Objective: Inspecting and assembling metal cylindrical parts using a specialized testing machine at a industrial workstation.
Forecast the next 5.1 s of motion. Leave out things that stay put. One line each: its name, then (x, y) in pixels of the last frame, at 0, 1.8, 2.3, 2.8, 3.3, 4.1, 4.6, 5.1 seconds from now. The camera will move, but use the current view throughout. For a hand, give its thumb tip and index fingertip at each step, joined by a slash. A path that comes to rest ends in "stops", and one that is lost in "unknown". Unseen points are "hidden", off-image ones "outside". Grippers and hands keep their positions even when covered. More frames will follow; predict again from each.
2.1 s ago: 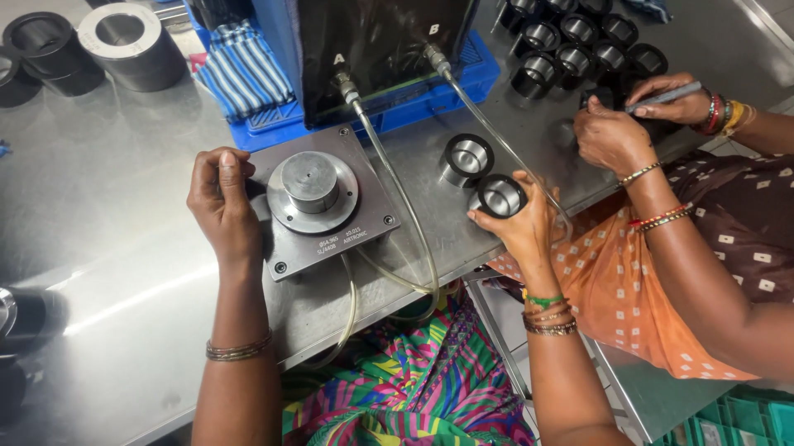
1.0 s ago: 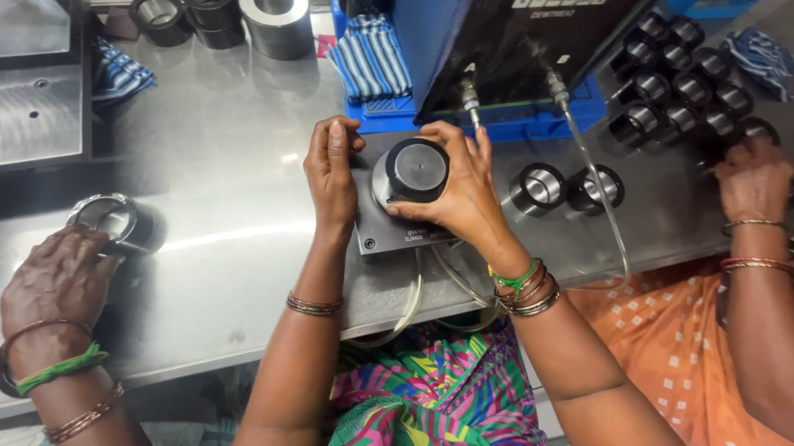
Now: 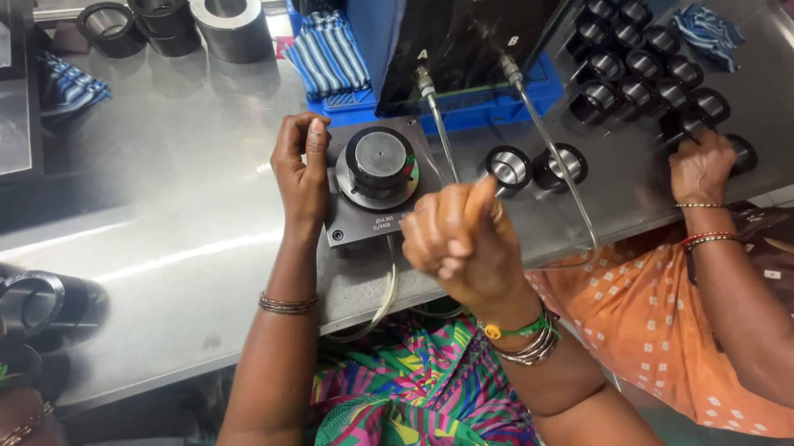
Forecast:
black metal cylindrical sleeve: (380, 160) (380, 160) (380, 160) (380, 160) (380, 160) (371, 155) (377, 134) (190, 239)
right hand: (492, 193)/(467, 249) (470, 210)/(477, 204) (460, 216)/(468, 211) (459, 214)/(465, 209) (464, 213)/(473, 207) (468, 217)/(476, 209) (470, 202)/(499, 171) (467, 199)/(495, 172)

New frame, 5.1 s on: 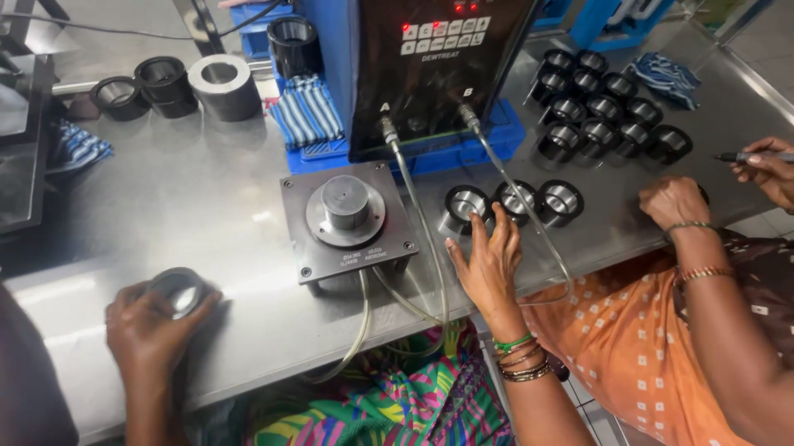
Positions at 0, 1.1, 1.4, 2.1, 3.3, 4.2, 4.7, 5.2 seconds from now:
black metal cylindrical sleeve: (179, 295) (46, 319) (46, 319) (46, 319) (46, 319) hidden hidden hidden
black metal cylindrical sleeve: (466, 207) (418, 211) (340, 200) (333, 210) (327, 206) (165, 222) (123, 303) (123, 303)
black metal cylindrical sleeve: (515, 201) (515, 201) (515, 201) (515, 201) (502, 206) (489, 234) (387, 215) (322, 200)
left hand: (215, 298)/(170, 304) (278, 166)/(298, 171) (275, 168)/(298, 172) (342, 233)/(313, 166) (363, 250)/(340, 173) (204, 229)/(156, 205) (226, 181)/(213, 177) (225, 177)/(216, 176)
right hand: (448, 243)/(473, 215) (384, 242)/(422, 185) (315, 236)/(346, 170) (432, 205)/(450, 182) (485, 222)/(506, 209) (464, 247)/(499, 213) (362, 243)/(395, 182) (303, 230)/(320, 172)

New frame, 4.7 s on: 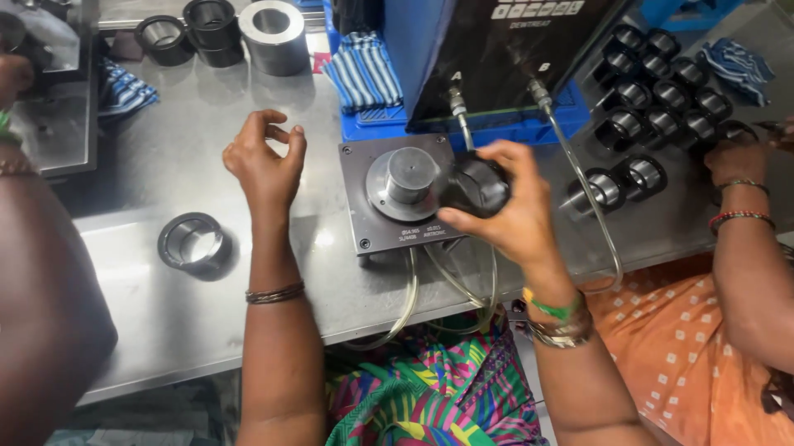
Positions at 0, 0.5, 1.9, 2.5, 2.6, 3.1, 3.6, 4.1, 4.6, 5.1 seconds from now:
black metal cylindrical sleeve: (475, 185) (394, 161) (399, 174) (419, 169) (423, 169) (435, 176) (346, 121) (282, 175) (234, 216) (234, 216)
black metal cylindrical sleeve: (600, 190) (600, 190) (579, 203) (585, 200) (585, 202) (581, 210) (574, 215) (541, 226) (411, 167) (406, 181)
left hand: (295, 131)/(281, 125) (295, 127)/(286, 124) (422, 229)/(400, 140) (435, 222)/(414, 135) (427, 217)/(412, 135) (438, 221)/(426, 145) (377, 143)/(323, 101) (257, 169)/(227, 168) (301, 140)/(284, 146) (356, 149)/(334, 135)
right hand: (443, 211)/(486, 151) (381, 191)/(410, 132) (552, 208)/(569, 197) (557, 214)/(597, 192) (557, 216)/(594, 195) (554, 220)/(600, 194) (543, 230)/(593, 198) (531, 242)/(554, 206) (386, 204)/(411, 142) (475, 173)/(504, 142)

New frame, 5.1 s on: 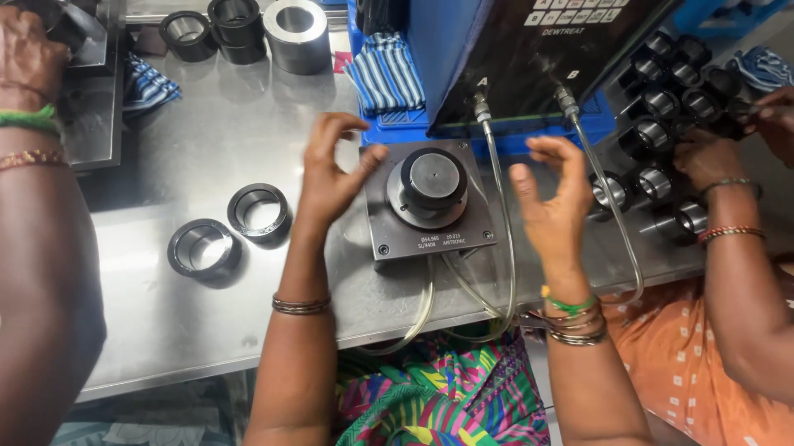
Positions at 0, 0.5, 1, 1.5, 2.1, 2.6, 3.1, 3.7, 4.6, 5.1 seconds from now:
black metal cylindrical sleeve: (432, 180) (435, 178) (441, 177) (444, 178) (454, 164) (308, 141) (326, 169) (112, 321) stops
black metal cylindrical sleeve: (605, 195) (602, 194) (603, 194) (589, 191) (582, 198) (569, 202) (564, 203) (426, 165) (434, 180) (438, 181)
left hand: (383, 146)/(361, 131) (456, 227)/(431, 139) (429, 213)/(433, 146) (443, 221)/(441, 148) (465, 206)/(449, 126) (320, 138)/(286, 113) (352, 177)/(335, 158) (271, 145)/(259, 133) (455, 214)/(433, 142) (448, 223)/(432, 142)
right hand: (504, 174)/(535, 143) (575, 206)/(628, 183) (570, 207)/(631, 178) (559, 212)/(624, 179) (547, 219)/(603, 175) (538, 219)/(579, 186) (543, 220)/(580, 188) (401, 195)/(443, 146) (581, 206)/(605, 194) (588, 200)/(622, 187)

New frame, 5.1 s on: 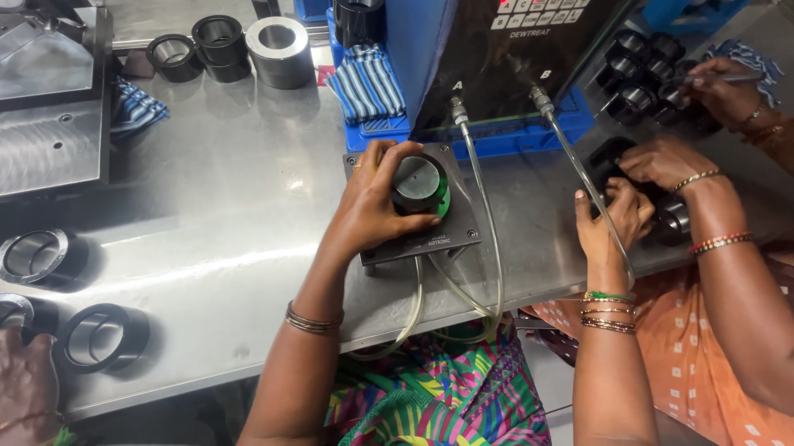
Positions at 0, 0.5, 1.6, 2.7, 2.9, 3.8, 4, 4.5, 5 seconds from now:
black metal cylindrical sleeve: (417, 182) (420, 184) (186, 244) stops
black metal cylindrical sleeve: hidden (575, 205) (438, 180) (419, 183) (423, 170) (430, 182) (437, 175) (281, 156) (227, 207)
black metal cylindrical sleeve: (671, 221) (671, 221) (671, 221) (671, 221) (671, 221) (671, 221) (646, 218) (593, 214) (561, 219)
left hand: (435, 225)/(415, 148) (443, 222)/(428, 153) (230, 164)/(237, 166) (364, 160)/(341, 131) (446, 216)/(420, 136) (445, 226)/(432, 150) (451, 206)/(435, 143) (314, 165)/(267, 137) (259, 163)/(260, 159)
right hand: (575, 198)/(607, 183) (540, 214)/(589, 182) (407, 208)/(436, 151) (461, 186)/(490, 153) (515, 192)/(535, 178) (592, 201)/(635, 190) (595, 202)/(645, 191) (565, 217)/(609, 196) (550, 220)/(578, 191)

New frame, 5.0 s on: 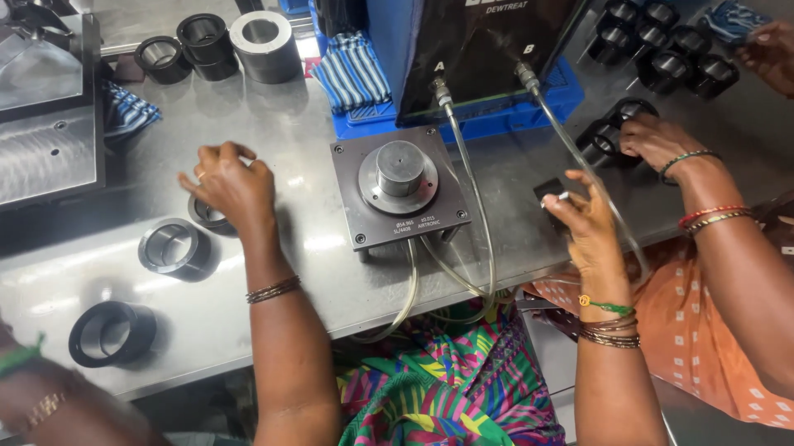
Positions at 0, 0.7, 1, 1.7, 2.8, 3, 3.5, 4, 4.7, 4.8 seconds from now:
black metal cylindrical sleeve: (555, 201) (392, 162) (400, 173) (406, 172) (272, 142) (263, 165) (227, 178) (178, 195) stops
black metal cylindrical sleeve: (600, 142) (600, 142) (600, 142) (578, 168) (554, 183) (552, 185) (459, 179) (335, 173) (370, 176) (373, 178)
left hand: (248, 165)/(249, 162) (277, 155)/(273, 143) (324, 144)/(304, 131) (427, 210)/(410, 141) (317, 147)/(269, 126) (291, 171)/(248, 149) (228, 174)/(190, 152) (253, 149)/(230, 130) (417, 212)/(397, 146) (412, 215)/(400, 151)
right hand: (544, 202)/(572, 171) (368, 191)/(380, 130) (460, 149)/(484, 116) (551, 186)/(587, 162) (528, 198)/(579, 159) (527, 199)/(571, 162) (450, 202)/(485, 154) (365, 205)/(385, 133) (553, 170)/(600, 148) (554, 171)/(600, 149)

